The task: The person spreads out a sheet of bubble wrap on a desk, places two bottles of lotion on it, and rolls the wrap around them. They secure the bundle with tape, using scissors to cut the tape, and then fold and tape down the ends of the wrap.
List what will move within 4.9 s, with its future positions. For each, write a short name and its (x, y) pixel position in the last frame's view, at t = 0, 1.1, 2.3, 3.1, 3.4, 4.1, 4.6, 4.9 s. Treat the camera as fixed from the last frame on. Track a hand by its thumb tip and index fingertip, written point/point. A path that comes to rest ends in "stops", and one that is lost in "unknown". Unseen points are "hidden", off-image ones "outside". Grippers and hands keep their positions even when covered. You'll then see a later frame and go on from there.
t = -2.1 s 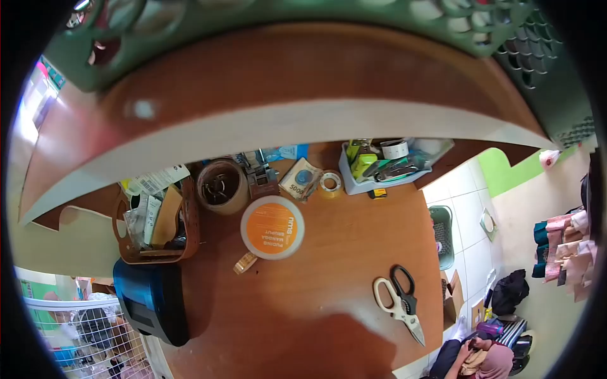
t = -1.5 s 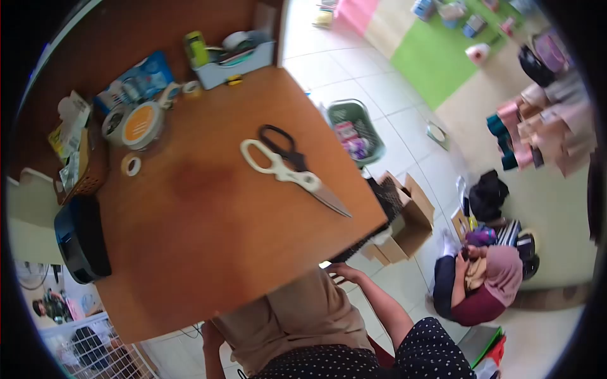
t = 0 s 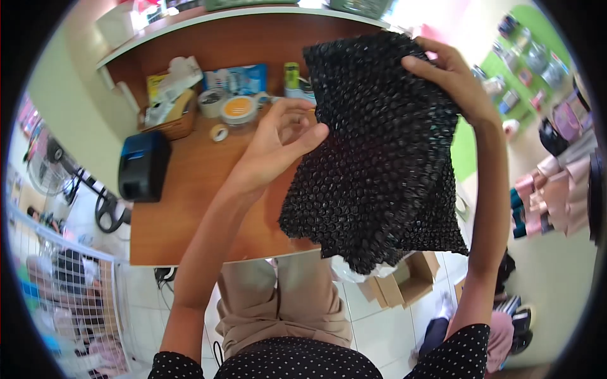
black bubble wrap sheet: (379, 156) (218, 189) (236, 177) (245, 193) (253, 225) (264, 206) stops
black and white scissors: (336, 182) (336, 182) (336, 182) (336, 182) (336, 182) (314, 134) (309, 125) (309, 125)
left hand: (335, 140)/(326, 112) (160, 189)/(156, 188) (207, 200)/(207, 194) (146, 210)/(139, 207) (153, 245)/(138, 235) (268, 246)/(252, 209) (228, 214)/(203, 189) (229, 212)/(203, 188)
right hand: (402, 62)/(399, 53) (233, 188)/(236, 159) (279, 231)/(282, 227) (385, 205)/(376, 198) (416, 212)/(402, 208) (300, 147)/(293, 129) (306, 196)/(318, 163) outside

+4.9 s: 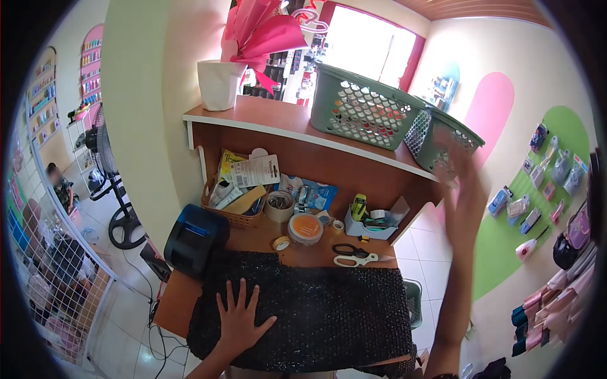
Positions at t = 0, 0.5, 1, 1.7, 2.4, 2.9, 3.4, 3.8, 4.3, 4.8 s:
black bubble wrap sheet: (303, 315) (303, 315) (303, 315) (303, 315) (303, 315) (311, 318) (306, 328) stops
white lotion bottle with yellow cap: hidden hidden (372, 71) (347, 294) (255, 302) (290, 310) (257, 307) (284, 297) (284, 282) (284, 280)
right hand: (436, 168)/(444, 142) (368, 104)/(364, 98) (376, 71)/(376, 66) (356, 297)/(346, 292) (252, 335)/(248, 298) (290, 343)/(287, 310) (247, 336)/(256, 305) (306, 326)/(295, 285) (312, 303)/(291, 271) (385, 71)/(376, 58)

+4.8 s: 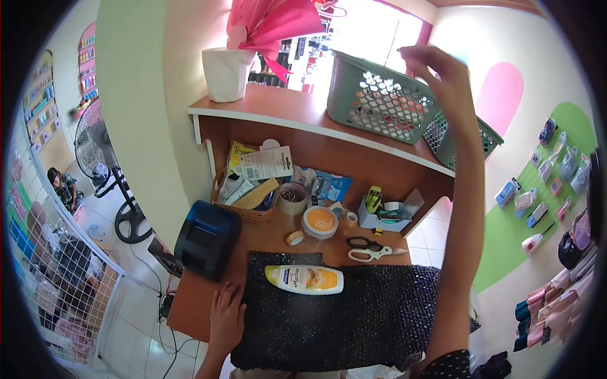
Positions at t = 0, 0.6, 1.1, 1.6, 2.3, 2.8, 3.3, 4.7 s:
white lotion bottle with orange cap: hidden hidden (367, 230) (296, 305) (303, 304) (298, 306) (465, 38) hidden
left hand: (243, 307)/(240, 289) (241, 306)/(240, 289) (241, 303)/(239, 287) (242, 304)/(240, 287) (323, 357)/(316, 331) (309, 349)/(309, 334) (298, 343)/(301, 336) (298, 342)/(299, 333)
right hand: (411, 64)/(402, 50) (392, 84)/(386, 75) (368, 264)/(363, 225) (301, 311)/(297, 284) (309, 291)/(307, 254) (306, 320)/(300, 288) (429, 55)/(459, 31) (342, 200)/(348, 178)

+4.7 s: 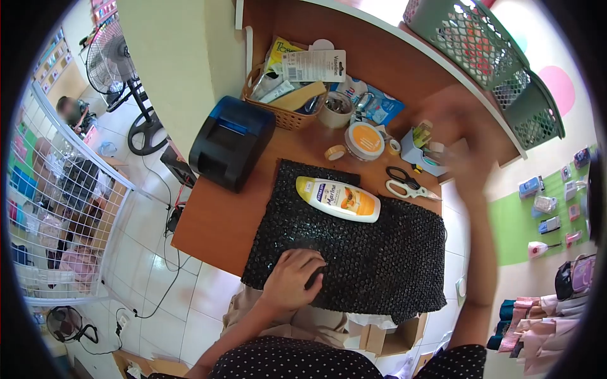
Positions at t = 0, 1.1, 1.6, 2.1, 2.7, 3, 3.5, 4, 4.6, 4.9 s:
black bubble wrap sheet: (346, 246) (340, 250) (341, 258) (346, 262) (354, 265) (358, 268) (347, 266) (344, 267) (356, 265) (358, 266)
white lotion bottle with yellow cap: (339, 199) (342, 201) (351, 217) (371, 245) (373, 249) (376, 247) (371, 249) (367, 255) (364, 249) (362, 246)
left hand: (321, 277)/(324, 266) (324, 209)/(322, 171) (321, 224)/(327, 197) (304, 238)/(322, 231) (343, 248)/(356, 242) (343, 247)/(371, 243) (344, 250)/(357, 239) (313, 240)/(334, 207) (304, 242)/(321, 235) (298, 247)/(315, 228)
right hand: (429, 117)/(439, 94) (350, 217)/(359, 184) (366, 235)/(370, 207) (374, 246)/(369, 224) (392, 252)/(387, 242) (400, 255)/(394, 243) (407, 234)/(411, 223) (365, 248)/(369, 223) (362, 266)/(362, 257) (371, 266)/(372, 244)

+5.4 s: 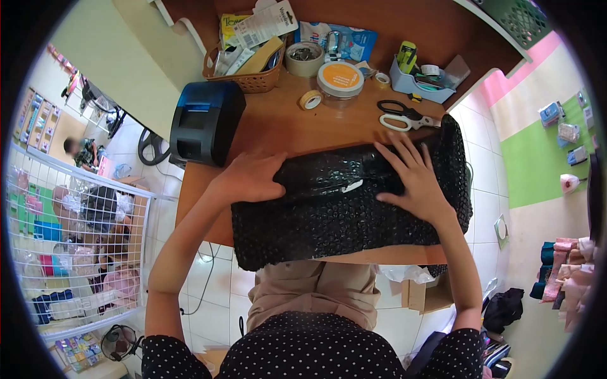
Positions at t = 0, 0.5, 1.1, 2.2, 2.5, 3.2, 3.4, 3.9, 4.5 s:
black bubble wrap sheet: (346, 204) (339, 209) (325, 205) (328, 214) (352, 215) (326, 191) (316, 198) (325, 176) (344, 163)
white lotion bottle with yellow cap: (350, 187) (303, 193) (295, 161) (398, 202) (416, 221) (379, 188) (380, 190) (314, 231) (319, 206)
left hand: (278, 200)/(286, 158) (308, 264)/(318, 237) (256, 227)/(241, 202) (282, 199)/(259, 159) (411, 156)/(410, 139) (324, 113)/(307, 79) (283, 266)/(288, 226) (287, 249)/(293, 245) (313, 214)/(306, 202)
right hand: (382, 195)/(381, 148) (336, 202)/(321, 176) (325, 175)/(315, 157) (406, 215)/(397, 206) (424, 236)/(412, 224) (384, 197)/(381, 192) (384, 200)/(381, 193) (324, 239)/(325, 219) (373, 229)/(373, 217)

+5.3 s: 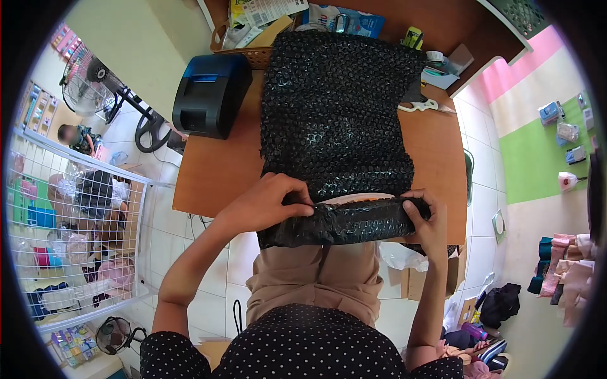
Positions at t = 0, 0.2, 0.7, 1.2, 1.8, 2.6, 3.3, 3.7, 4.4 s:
black bubble wrap sheet: (337, 137) (337, 138) (333, 139) (334, 140) (335, 135) (338, 131) (353, 132) (350, 135) (335, 144)
white lotion bottle with yellow cap: (353, 198) (349, 198) (341, 198) (336, 202) (337, 194) hidden hidden hidden hidden
left hand: (308, 213)/(300, 202) (285, 220)/(277, 205) (262, 223)/(256, 232) (269, 212)/(268, 214) (305, 232)/(311, 215) (323, 232)/(328, 195) (327, 160)/(323, 154) (304, 164)/(309, 164) (334, 221)/(350, 189)
right hand: (405, 202)/(405, 197) (404, 199)/(405, 197) (402, 197)/(408, 200) (405, 193)/(407, 196) (395, 187)/(403, 185) (366, 226)/(358, 197) (381, 188)/(371, 171) (382, 187)/(369, 172) (375, 190)/(363, 172)

